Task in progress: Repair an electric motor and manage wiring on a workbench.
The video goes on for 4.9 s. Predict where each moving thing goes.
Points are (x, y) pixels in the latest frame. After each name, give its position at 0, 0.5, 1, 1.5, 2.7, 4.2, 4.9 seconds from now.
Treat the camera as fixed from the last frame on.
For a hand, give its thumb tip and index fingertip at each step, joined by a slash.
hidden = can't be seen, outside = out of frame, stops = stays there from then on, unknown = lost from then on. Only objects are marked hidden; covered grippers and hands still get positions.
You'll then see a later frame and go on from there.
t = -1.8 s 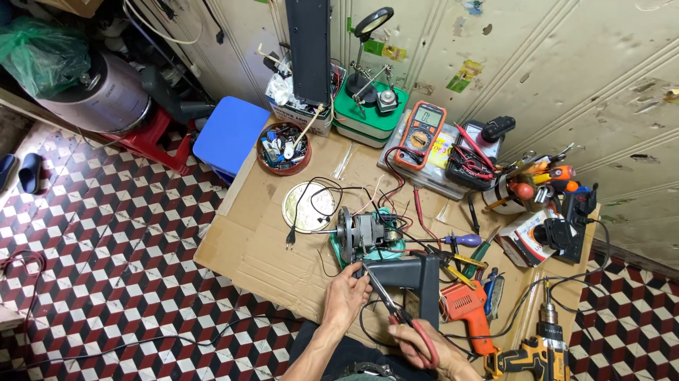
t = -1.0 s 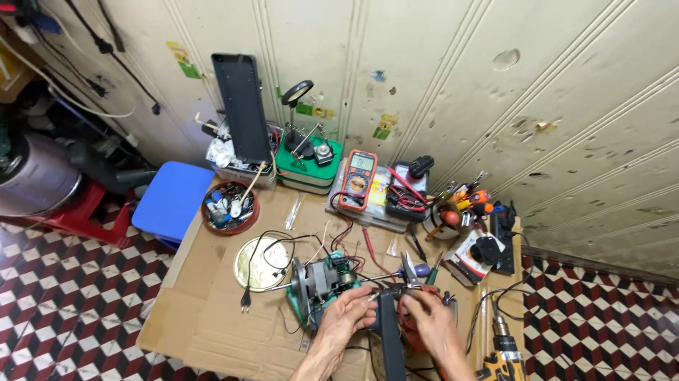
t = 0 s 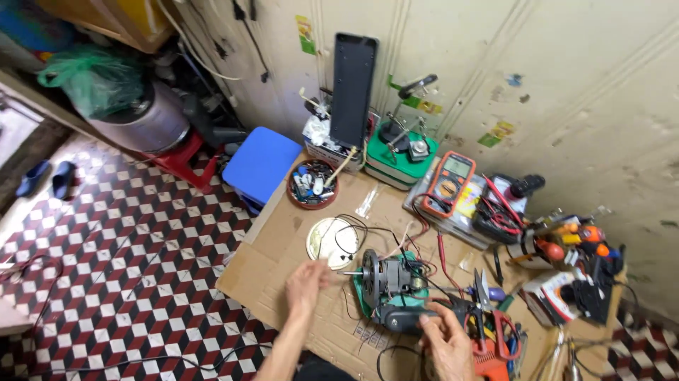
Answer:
left hand: (324, 262)/(326, 265) (336, 244)/(343, 261) (363, 313)/(364, 313) (381, 319)/(370, 308) (389, 361)/(387, 353) (377, 295)/(366, 283) (379, 277)/(361, 256)
right hand: (423, 319)/(426, 305) (407, 321)/(410, 319) (404, 304)/(407, 306) (412, 317)/(412, 317) (384, 305)/(384, 314) (378, 317)/(375, 321) (376, 316)/(373, 319)

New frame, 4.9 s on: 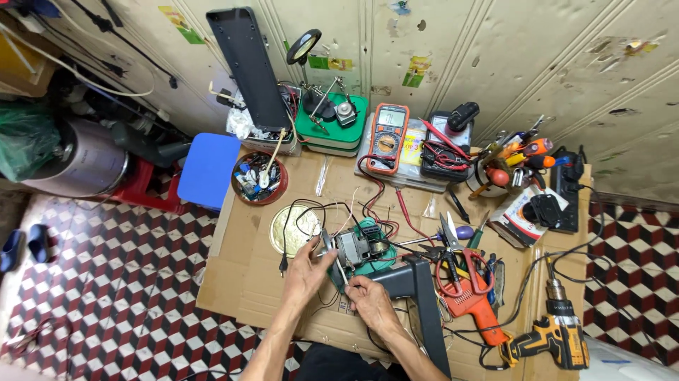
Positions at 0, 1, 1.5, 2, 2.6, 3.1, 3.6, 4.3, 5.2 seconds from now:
left hand: (334, 253)/(315, 237) (333, 241)/(323, 234) (327, 245)/(320, 244) (344, 283)/(353, 284) (350, 282)/(354, 277) (357, 280)/(357, 275) (353, 281)/(354, 277) (352, 285)/(348, 279) (329, 244)/(331, 244)
right hand: (346, 288)/(346, 292) (354, 291)/(355, 294) (359, 290)/(355, 296) (370, 290)/(359, 290) (359, 267)/(361, 261) (374, 283)/(373, 276) (375, 274)/(376, 274) (370, 277)/(376, 263) (348, 289)/(345, 283)

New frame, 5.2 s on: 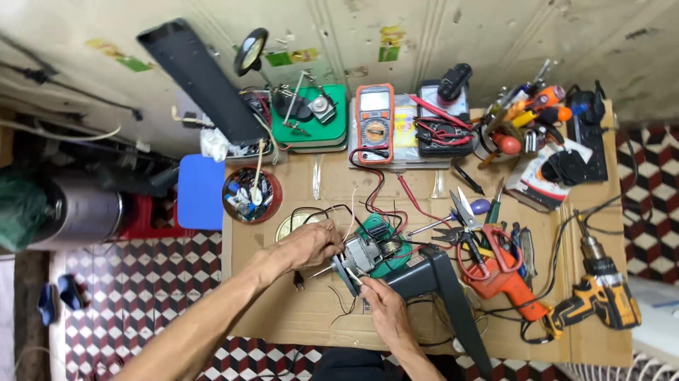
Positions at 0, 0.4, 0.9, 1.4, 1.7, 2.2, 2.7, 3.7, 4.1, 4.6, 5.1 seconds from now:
fan motor with dark plastic stand: (364, 253) (368, 254) (373, 255) (372, 257) (369, 254) (369, 256) (370, 252) (352, 230) stops
left hand: (338, 249)/(339, 248) (343, 253)/(347, 252) (338, 258)/(348, 254) (341, 262)/(355, 240) (342, 263)/(341, 234) (342, 265)/(339, 238) (343, 265)/(341, 244) (349, 279)/(345, 269) (354, 272)/(355, 263) (361, 270)/(366, 269) (357, 261)/(365, 258)
right hand: (367, 288)/(363, 281) (367, 291)/(369, 282) (372, 288)/(367, 283) (370, 290)/(363, 288) (367, 296)/(363, 290) (373, 290)/(366, 286) (372, 292)/(368, 286) (387, 270)/(381, 263) (379, 255)/(371, 254) (362, 261)/(362, 266) (374, 269)/(379, 274)

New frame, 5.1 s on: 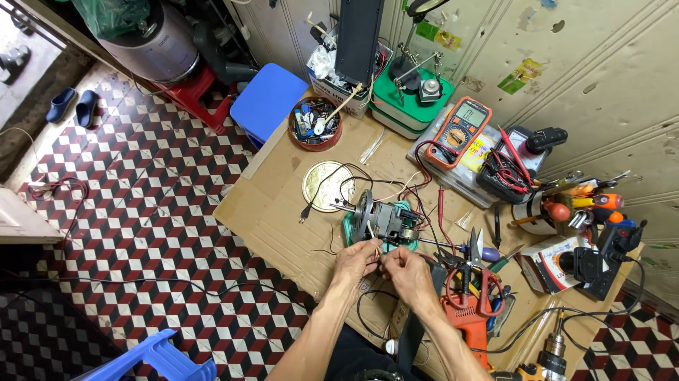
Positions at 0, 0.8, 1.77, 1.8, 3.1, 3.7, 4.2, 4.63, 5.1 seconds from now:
left hand: (375, 241)/(380, 244) (372, 247)/(377, 243) (374, 249)/(376, 248) (374, 249)/(376, 248) (376, 252)/(379, 251) (370, 262)/(373, 248) (371, 263)/(372, 244) (368, 262)/(372, 244) (362, 260)/(370, 245)
right hand: (384, 257)/(384, 265) (387, 251)/(381, 253) (392, 264)/(388, 260) (390, 265)/(385, 260) (396, 271)/(392, 264) (398, 263)/(396, 256) (389, 253)/(379, 255) (383, 254)/(377, 259) (383, 254)/(377, 259)

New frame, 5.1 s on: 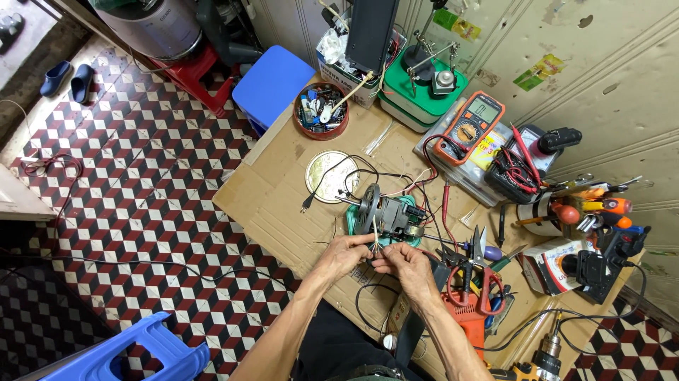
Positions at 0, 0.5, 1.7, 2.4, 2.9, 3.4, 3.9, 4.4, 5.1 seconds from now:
left hand: (367, 253)/(376, 238) (369, 249)/(376, 239) (377, 244)/(379, 242) (372, 246)/(375, 245) (369, 246)/(371, 245) (369, 243)/(375, 243) (380, 250)/(389, 234) (395, 247)/(394, 243) (393, 245)/(392, 244)
right hand: (389, 247)/(382, 252) (389, 248)/(382, 252) (395, 252)/(385, 254) (408, 259)/(404, 260) (388, 236)/(389, 234) (391, 237)/(391, 238) (403, 243)/(396, 247) (408, 244)/(398, 246) (408, 247)/(401, 243)

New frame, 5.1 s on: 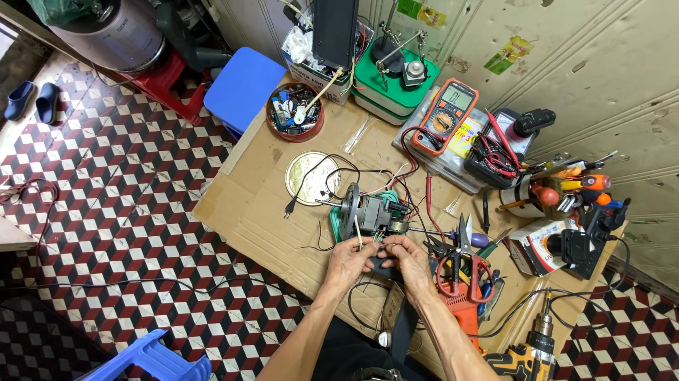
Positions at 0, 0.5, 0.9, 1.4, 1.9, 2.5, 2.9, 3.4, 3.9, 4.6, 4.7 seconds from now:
right hand: (392, 245)/(385, 242) (385, 240)/(380, 242) (386, 239)/(382, 240) (386, 240)/(382, 239) (385, 240)/(381, 241) (387, 255)/(386, 249) (384, 256)/(383, 252) (383, 259)/(383, 253) (382, 264)/(382, 256) (383, 244)/(381, 243) (385, 241)/(383, 241)

